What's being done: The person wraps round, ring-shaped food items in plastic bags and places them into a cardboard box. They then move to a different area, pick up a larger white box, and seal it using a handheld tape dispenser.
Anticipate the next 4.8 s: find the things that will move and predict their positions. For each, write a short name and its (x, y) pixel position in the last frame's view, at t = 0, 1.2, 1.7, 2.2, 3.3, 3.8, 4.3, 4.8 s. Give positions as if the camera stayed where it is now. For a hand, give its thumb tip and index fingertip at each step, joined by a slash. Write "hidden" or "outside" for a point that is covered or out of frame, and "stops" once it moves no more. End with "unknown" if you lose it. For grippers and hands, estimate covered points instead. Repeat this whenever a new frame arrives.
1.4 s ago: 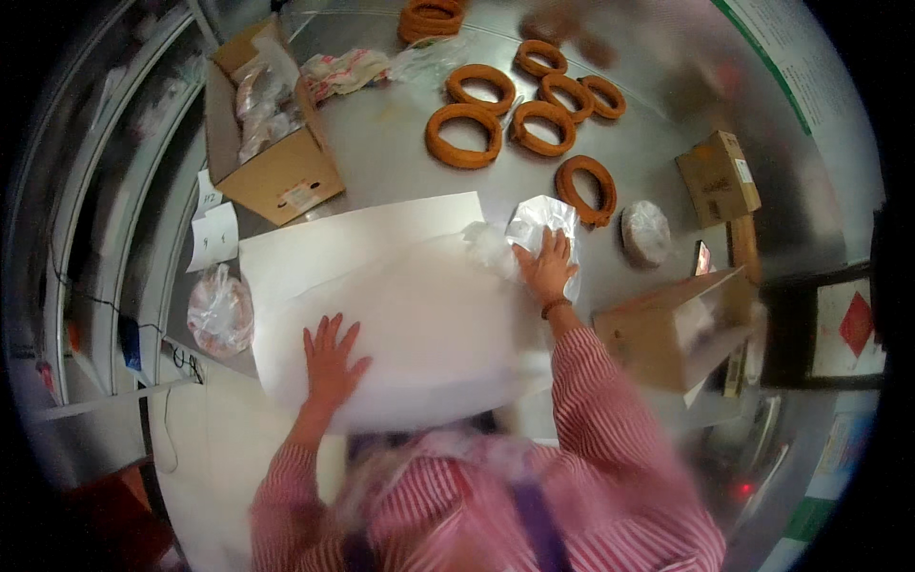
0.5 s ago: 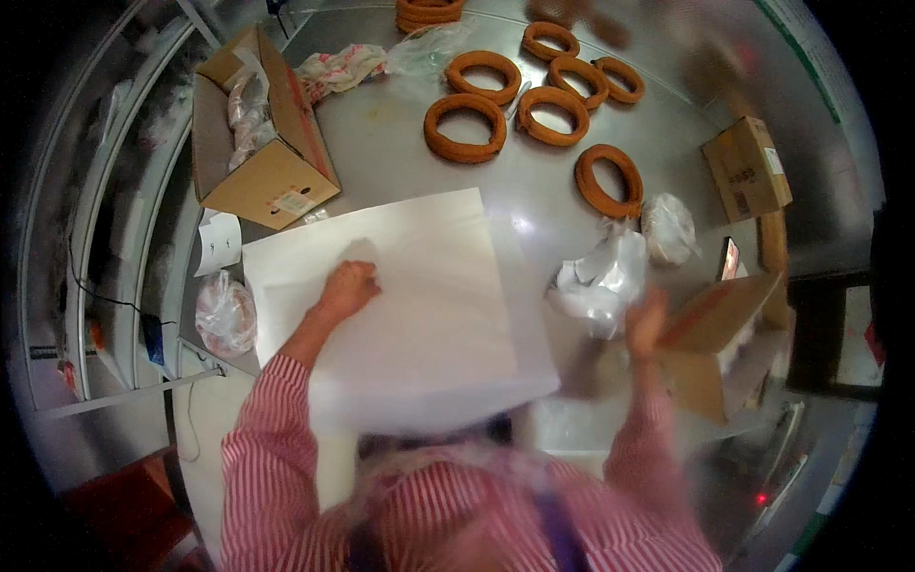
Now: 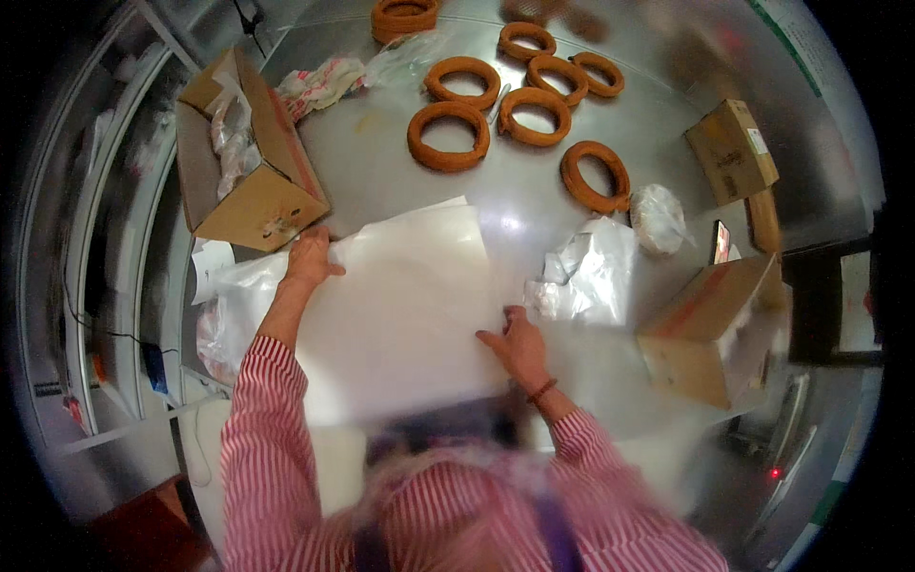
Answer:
brown ring-shaped pastry: (595, 177) (590, 172) (482, 277) (456, 318) (469, 300) (459, 313) stops
stack of white paper sheets: (397, 312) (466, 303) stops
translucent wrapping sheet: hidden hidden (460, 308) (459, 323) (452, 330) (453, 325) (482, 302) (491, 304)
left hand: (337, 275)/(328, 240) (405, 313)/(403, 278) (351, 336)/(333, 327) (353, 330)/(347, 334) (373, 341)/(382, 339) (379, 346)/(397, 343) (414, 301)/(431, 306) (416, 288)/(411, 278)
right hand: (485, 335)/(506, 323) (590, 206)/(599, 195) (493, 322)/(498, 306) (458, 390)/(461, 384) (471, 333)/(475, 322) (452, 355)/(458, 344) (447, 355)/(447, 330) (447, 354)/(442, 339)

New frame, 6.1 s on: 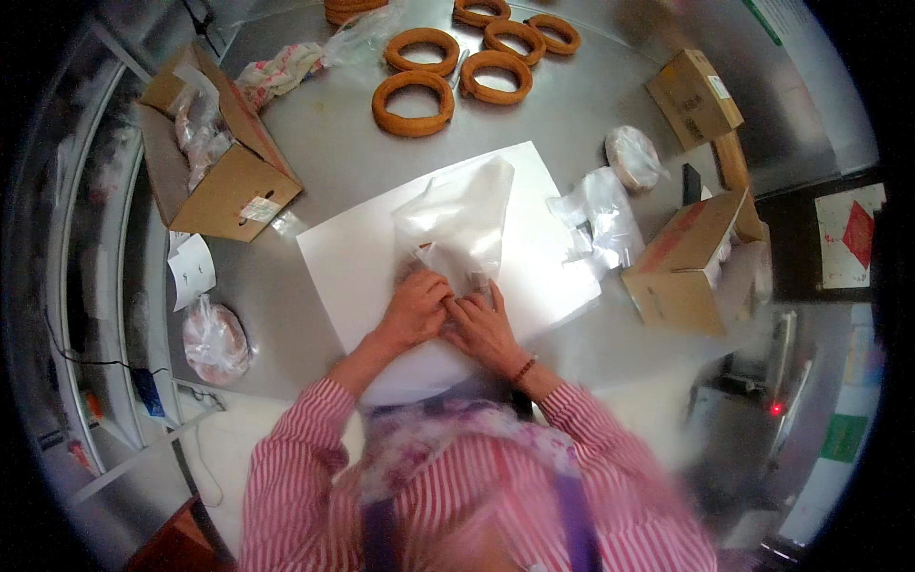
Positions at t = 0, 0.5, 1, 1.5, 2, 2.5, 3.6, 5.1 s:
brown ring-shaped pastry: (449, 290) (440, 291) (433, 311) (438, 303) (437, 296) (452, 290) (557, 138) hidden
translucent wrapping sheet: (457, 240) (454, 251) (487, 285) (457, 253) (440, 291) (453, 288) (558, 135) hidden
left hand: (440, 309)/(447, 292) (456, 217)/(434, 209) (411, 269)/(430, 266) (448, 214)/(434, 181) (435, 315)/(436, 312) (450, 286)/(453, 270) (516, 222)/(534, 188) (278, 509)/(264, 506)
right hand: (449, 332)/(447, 298) (449, 337)/(442, 309) (452, 344)/(440, 317) (453, 344)/(442, 317) (458, 352)/(451, 331) (452, 341)/(439, 317) (552, 167)/(560, 163) (231, 366)/(224, 352)

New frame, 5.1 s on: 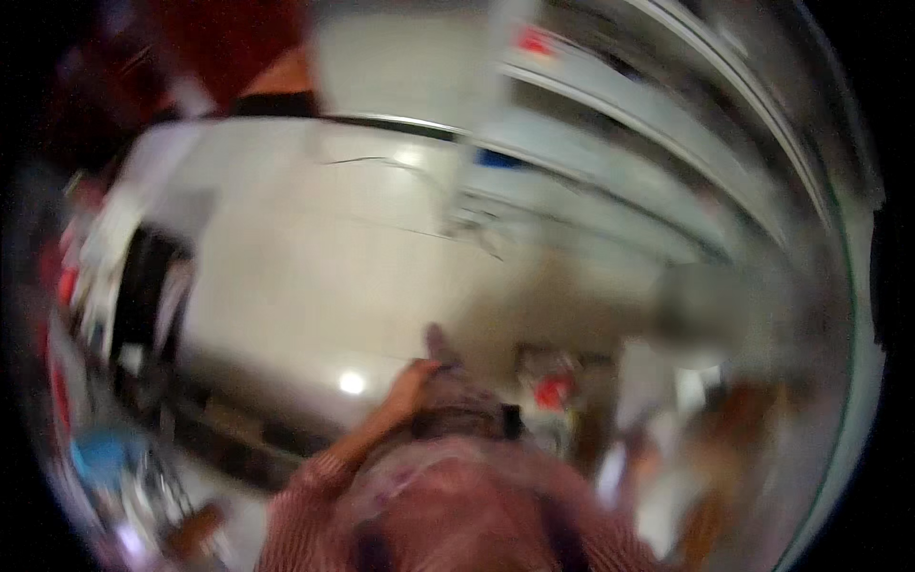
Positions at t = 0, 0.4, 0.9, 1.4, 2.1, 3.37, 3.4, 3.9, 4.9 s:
left hand: (438, 384)/(440, 359) (381, 316)/(371, 300) (262, 195)/(260, 183) (212, 144)/(215, 135) outside outside outside outside (618, 8)/(619, 10)
right hand: (625, 436)/(635, 431) (483, 230)/(484, 225) (323, 211)/(330, 216) (313, 114)/(318, 116) (341, 82)/(346, 88) outside outside outside (662, 13)/(665, 19)

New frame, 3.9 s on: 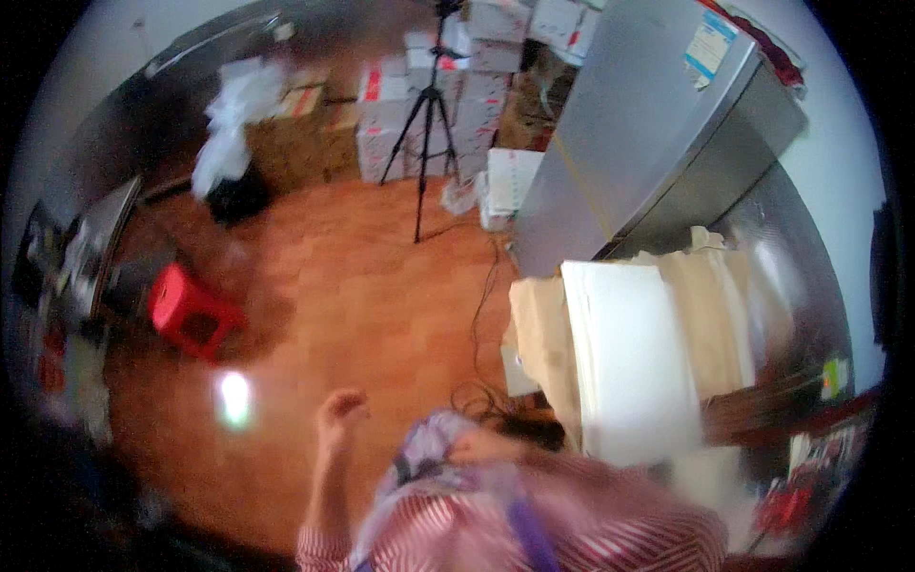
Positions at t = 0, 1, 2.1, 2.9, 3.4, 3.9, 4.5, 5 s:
blue and white cardboard box with grape print: hidden (566, 38) (583, 53) (560, 8) (497, 55) (469, 142) (399, 190) (301, 318)
left hand: (361, 408)/(357, 398) (431, 146)/(433, 147) (437, 146)/(437, 147) (450, 134)/(453, 137) (449, 134)/(462, 148) (410, 147)/(413, 155) (414, 152)/(419, 161) (426, 174)/(442, 199)
right hand: (449, 459)/(452, 460) (558, 74)/(557, 76) (596, 59)/(599, 62) outside (552, 43)/(560, 49) (525, 223)/(547, 226) (378, 347)/(389, 358) (261, 439)/(279, 447)

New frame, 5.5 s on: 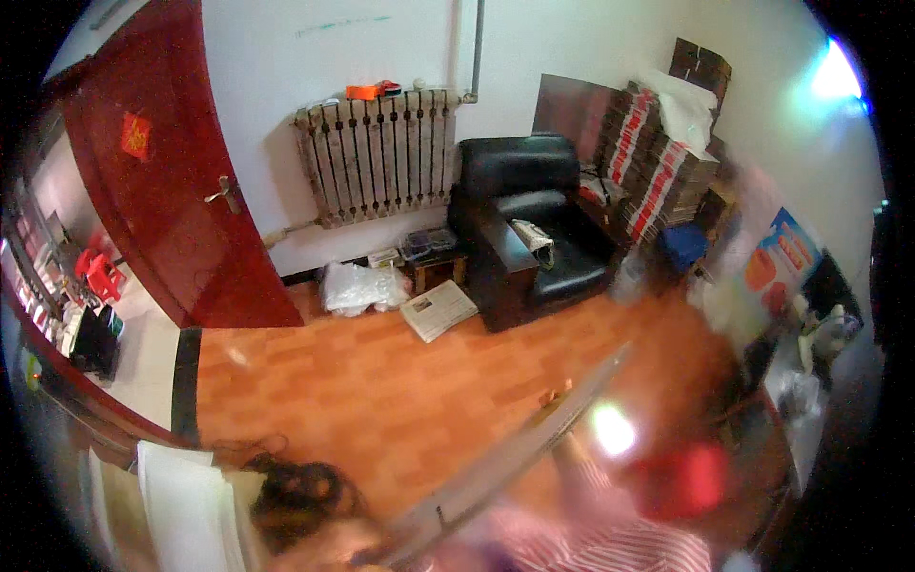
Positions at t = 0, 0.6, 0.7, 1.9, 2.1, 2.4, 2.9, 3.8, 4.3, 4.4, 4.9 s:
blue and white cardboard box with grape print: (493, 465) (353, 435) (333, 423) (215, 427) (172, 438) (114, 502) hidden hidden hidden hidden (133, 543)
left hand: outside/(387, 530) (307, 535)/(315, 492) (299, 518)/(304, 480) (250, 451)/(236, 451) (230, 466)/(192, 462) (142, 563)/(106, 533) unknown
right hand: (554, 382)/(542, 381) (359, 492)/(334, 485) (344, 480)/(318, 470) (236, 412)/(217, 411) (186, 423)/(167, 423) (99, 492)/(88, 486) unknown

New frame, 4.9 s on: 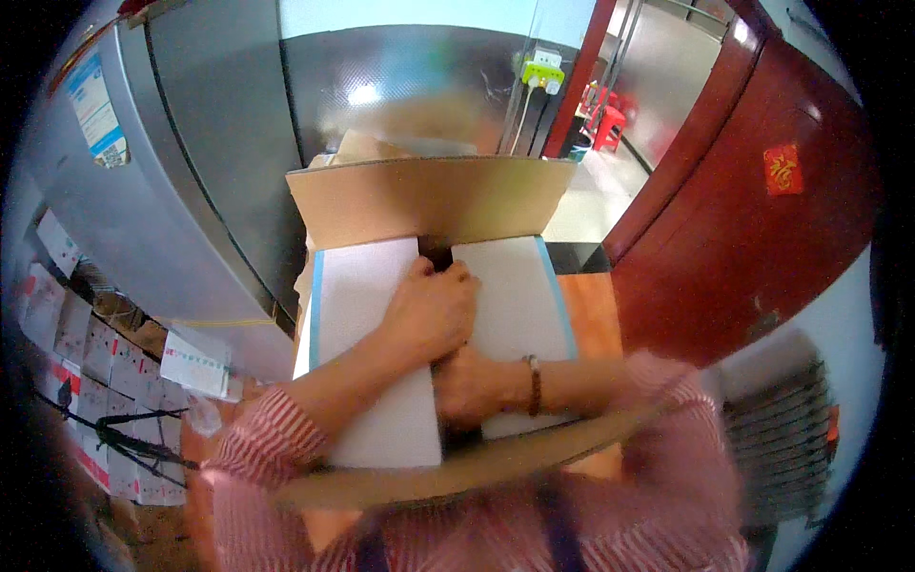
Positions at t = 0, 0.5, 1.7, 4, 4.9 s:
blue and white cardboard box with grape print: (436, 332) (455, 342) (439, 329) hidden (766, 424)
red tape dispenser: hidden hidden hidden (832, 435) (778, 395)
left hand: (455, 281)/(449, 287) (492, 324)/(515, 287) (360, 347)/(304, 274) (694, 379)/(691, 348) (775, 424)/(775, 391)
right hand: (438, 399)/(431, 391) (511, 475)/(547, 439) (465, 281)/(462, 238) (827, 439)/(829, 445) (771, 409)/(764, 400)

